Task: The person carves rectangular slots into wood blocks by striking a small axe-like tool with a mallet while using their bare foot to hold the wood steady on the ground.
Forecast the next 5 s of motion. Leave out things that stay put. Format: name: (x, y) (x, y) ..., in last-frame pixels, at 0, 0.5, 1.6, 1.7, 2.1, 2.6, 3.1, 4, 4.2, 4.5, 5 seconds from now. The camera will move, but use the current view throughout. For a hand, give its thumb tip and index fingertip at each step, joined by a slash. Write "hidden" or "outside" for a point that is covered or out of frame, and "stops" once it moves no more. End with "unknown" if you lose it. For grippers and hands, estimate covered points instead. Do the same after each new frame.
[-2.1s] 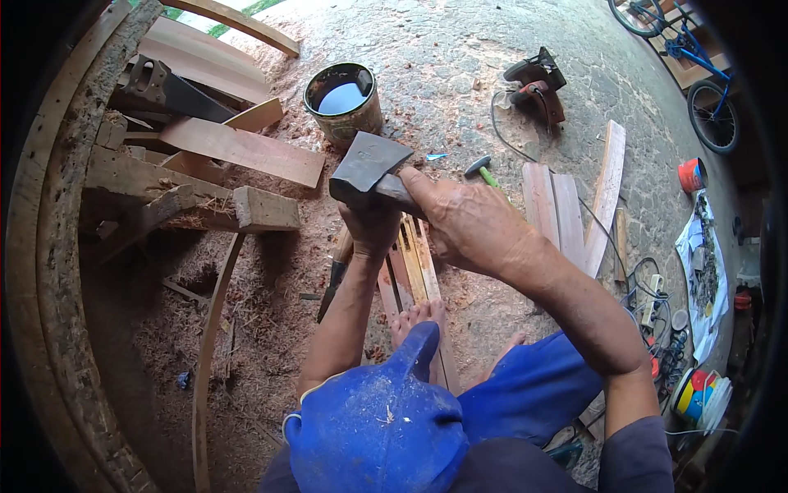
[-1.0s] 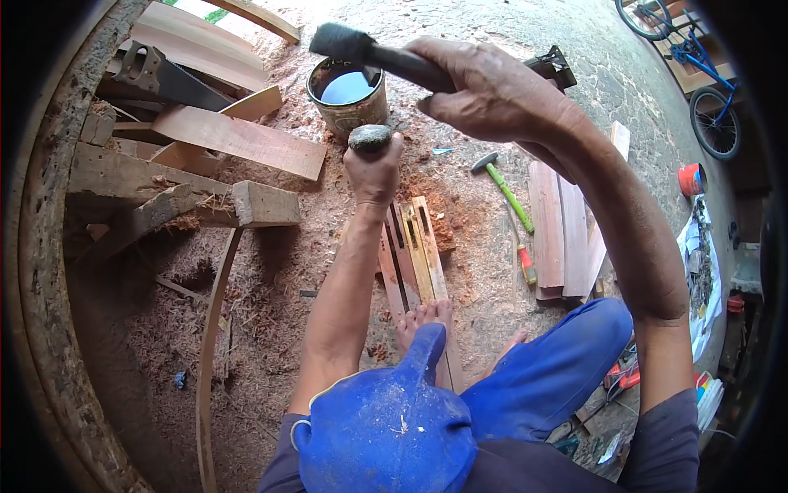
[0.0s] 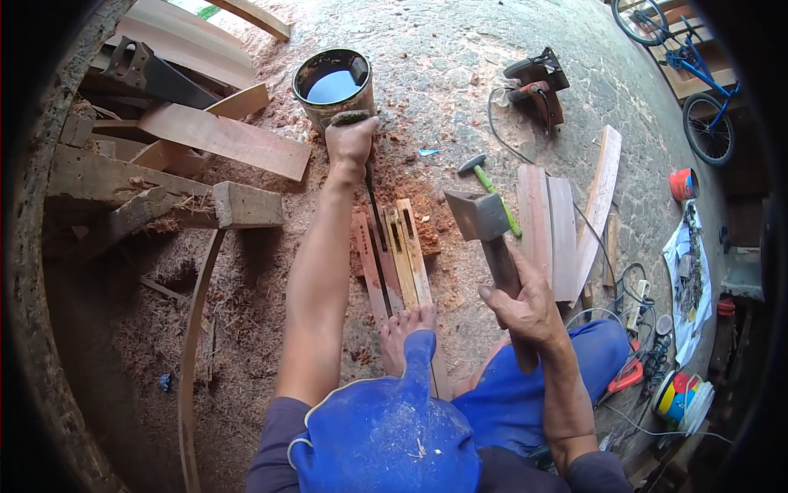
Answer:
small axe with wooden handle: (497, 256) (492, 262) (508, 236) (478, 223) (381, 73) (445, 19) (499, 244) (499, 269) (498, 272) (423, 242) (408, 238)
long chisel with mushroomed handle: (361, 150) (394, 235) (393, 180) (378, 175) (363, 143) (364, 148) (358, 150) (341, 176) (341, 197) hidden hidden
left hand: (377, 129)/(374, 136) (420, 204)/(404, 206) (416, 165)/(399, 164) (416, 169)/(400, 164) (389, 136)/(385, 133) (395, 145)/(388, 144) (373, 117)/(372, 126) (378, 160)/(369, 171) (379, 175)/(373, 187) (394, 207)/(391, 194) (393, 210)/(389, 201)
right hand: (485, 292)/(493, 242) (475, 299)/(487, 249) (478, 268)/(501, 219) (465, 259)/(485, 198) (428, 144)/(409, 88) (452, 84)/(442, 35) (488, 280)/(497, 230) (484, 303)/(494, 260) (481, 303)/(495, 254) (454, 281)/(458, 233) (456, 261)/(444, 227)

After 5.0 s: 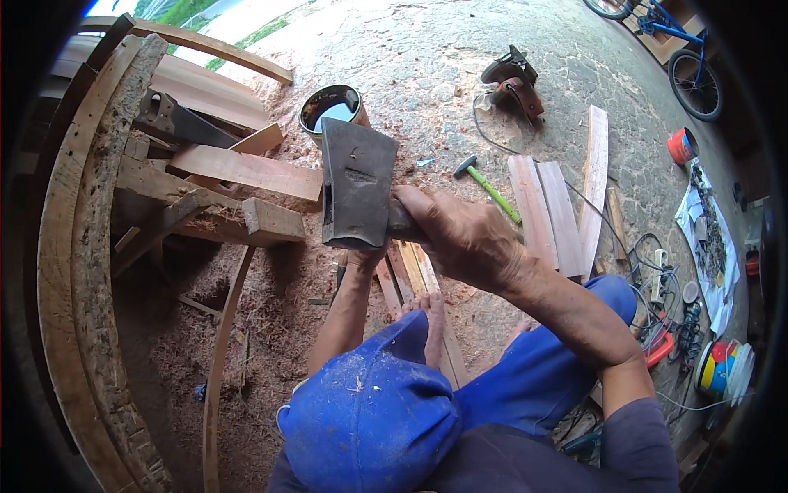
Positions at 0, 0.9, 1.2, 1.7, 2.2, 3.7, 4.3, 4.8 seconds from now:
small axe with wooden handle: (382, 207) (453, 233) (481, 243) (490, 242) (486, 237) (398, 203) (399, 185) (418, 214)
long chisel with mushroomed handle: hidden (368, 179) (396, 253) (361, 161) (347, 154) (353, 193) (361, 195) (392, 262)
left hand: (387, 205)/(384, 198) (396, 169)/(387, 180) (401, 195)/(393, 204) (366, 129)/(367, 140) (376, 154)/(350, 129) (389, 188)/(379, 181) (393, 179)/(385, 171) (407, 221)/(393, 222)
right hand: (428, 222)/(407, 192) (468, 263)/(464, 223) (471, 270)/(477, 225) (477, 272)/(487, 234) (474, 265)/(479, 231) (431, 235)/(419, 191) (428, 205)/(412, 164) (445, 242)/(429, 198)

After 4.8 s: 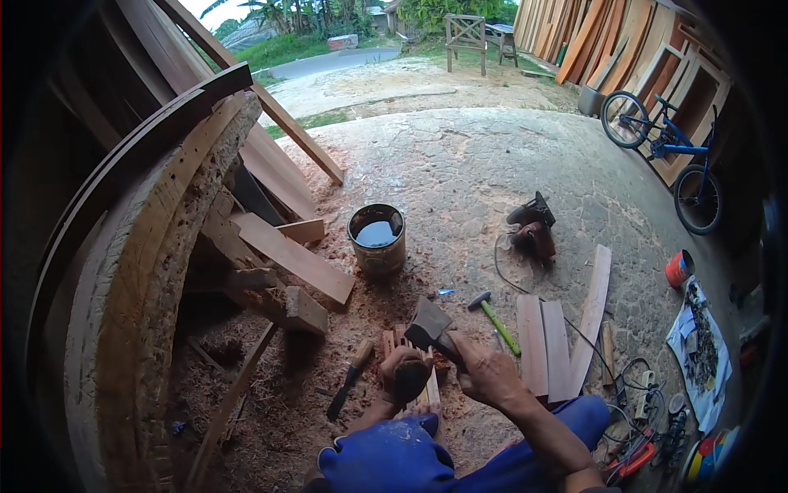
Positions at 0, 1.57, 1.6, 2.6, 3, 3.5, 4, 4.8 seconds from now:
small axe with wooden handle: (443, 341) (438, 390) (438, 372) (478, 337) (422, 301) (428, 303) (422, 321) (434, 373)
long chisel with mushroomed handle: (410, 375) (373, 270) (377, 270) (386, 306) (393, 311) (402, 317) (404, 352) (408, 407)
left hand: (429, 344)/(418, 343) (398, 290)/(389, 260) (400, 289)/(391, 262) (415, 304)/(410, 310) (423, 307)/(421, 301) (428, 315)/(422, 311) (425, 320)/(418, 306) (441, 395)/(434, 388)
right hand: (459, 367)/(455, 330) (462, 384)/(453, 378) (461, 374)/(453, 365) (462, 350)/(468, 333) (453, 331)/(443, 290) (461, 325)/(457, 288) (448, 345)/(444, 323) (417, 397)/(425, 377)

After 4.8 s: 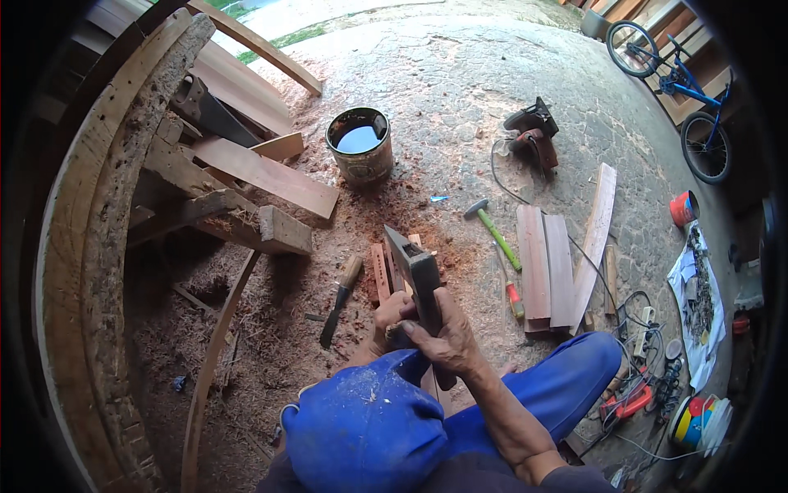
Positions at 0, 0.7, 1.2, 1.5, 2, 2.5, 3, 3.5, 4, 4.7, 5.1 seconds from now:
small axe with wooden handle: (426, 293) (494, 284) (491, 288) (494, 285) (480, 271) (393, 155) (387, 164) (393, 131) (386, 138) (500, 265) (495, 280)
long chisel with mushroomed handle: (399, 333) (390, 300) (349, 234) (356, 219) (395, 218) (373, 181) (376, 181) (380, 179) (374, 187) (374, 196) (371, 203)
left hand: (435, 318)/(426, 309) (421, 279)/(410, 279) (384, 222)/(369, 222) (382, 204)/(374, 207) (414, 209)/(402, 209) (397, 176)/(397, 173) (393, 174)/(393, 171) (393, 172)/(391, 172) (388, 170)/(386, 172) (385, 166)/(385, 173) (382, 173)/(382, 181)
right hand: (407, 324)/(415, 299) (474, 299)/(483, 292) (472, 298)/(479, 296) (475, 298)/(484, 295) (461, 289)/(471, 273) (428, 174)/(416, 158) (425, 165)/(406, 161) (422, 150)/(415, 143) (415, 163)/(408, 153) (486, 299)/(498, 271) (488, 299)/(496, 272)

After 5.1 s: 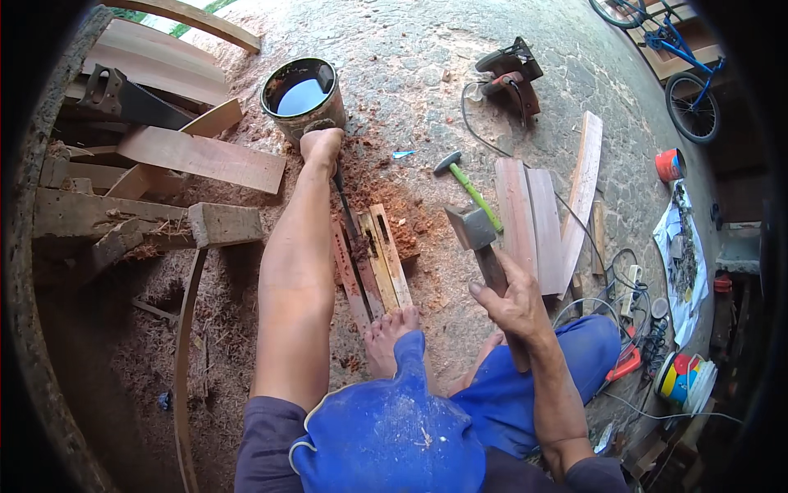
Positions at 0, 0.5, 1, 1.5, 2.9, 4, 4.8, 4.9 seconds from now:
small axe with wooden handle: (488, 261) (482, 262) (410, 175) (464, 217) (475, 246) (470, 249) (337, 64) (344, 87)
long chisel with mushroomed handle: (334, 166) (192, 173) (240, 237) (301, 215) (312, 290) (292, 196) (342, 149) (344, 149)
left hand: (343, 131)/(344, 139) (226, 138)/(219, 157) (263, 207)/(257, 215) (329, 191)/(323, 200) (351, 232)/(319, 232) (322, 165)/(324, 186) (360, 127)/(360, 124) (362, 127)/(361, 124)
right hand: (479, 285)/(488, 250) (470, 288)/(476, 256) (405, 207)/(410, 184) (445, 233)/(453, 214) (456, 270)/(464, 243) (451, 272)/(464, 231) (367, 105)/(355, 77) (387, 115)/(364, 99)

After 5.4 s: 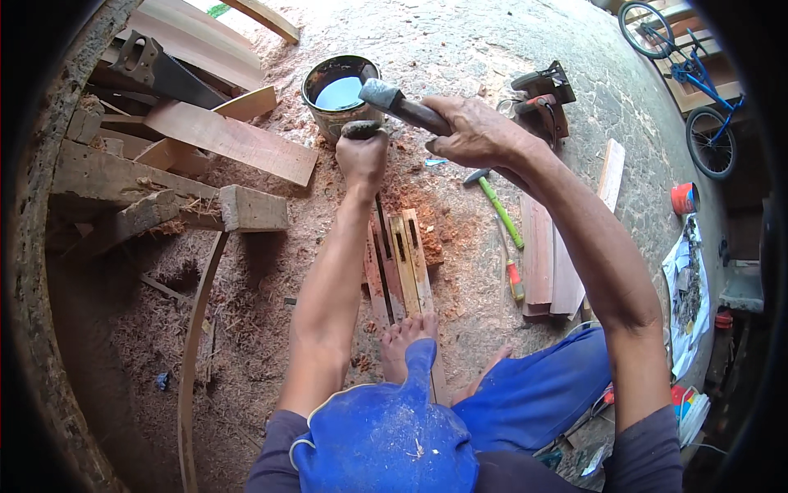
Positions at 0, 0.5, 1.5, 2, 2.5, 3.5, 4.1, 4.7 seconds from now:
small axe with wooden handle: (412, 112) (400, 179) (493, 251) (471, 253) (466, 264) stops
long chisel with mushroomed handle: (367, 150) (380, 203) (367, 158) (222, 118) (458, 287) (470, 258) (484, 258) (488, 257)
reddish slotted wood piece: (377, 296) (377, 296) (377, 296) (377, 296) (377, 296) (372, 285) (355, 329) (350, 333)
left hand: (383, 131)/(381, 133) (402, 169)/(393, 160) (384, 138)/(381, 144) (288, 87)/(269, 108) (469, 347)/(488, 335) (379, 281)/(364, 278) (354, 288)/(341, 282) (347, 282)/(322, 266)
right hand: (435, 140)/(425, 119) (456, 189)/(435, 166) (478, 271)/(489, 241) (467, 274)/(480, 252) (467, 275)/(454, 272) (462, 281)/(464, 269) (476, 282)/(478, 273) (479, 279)/(481, 271)

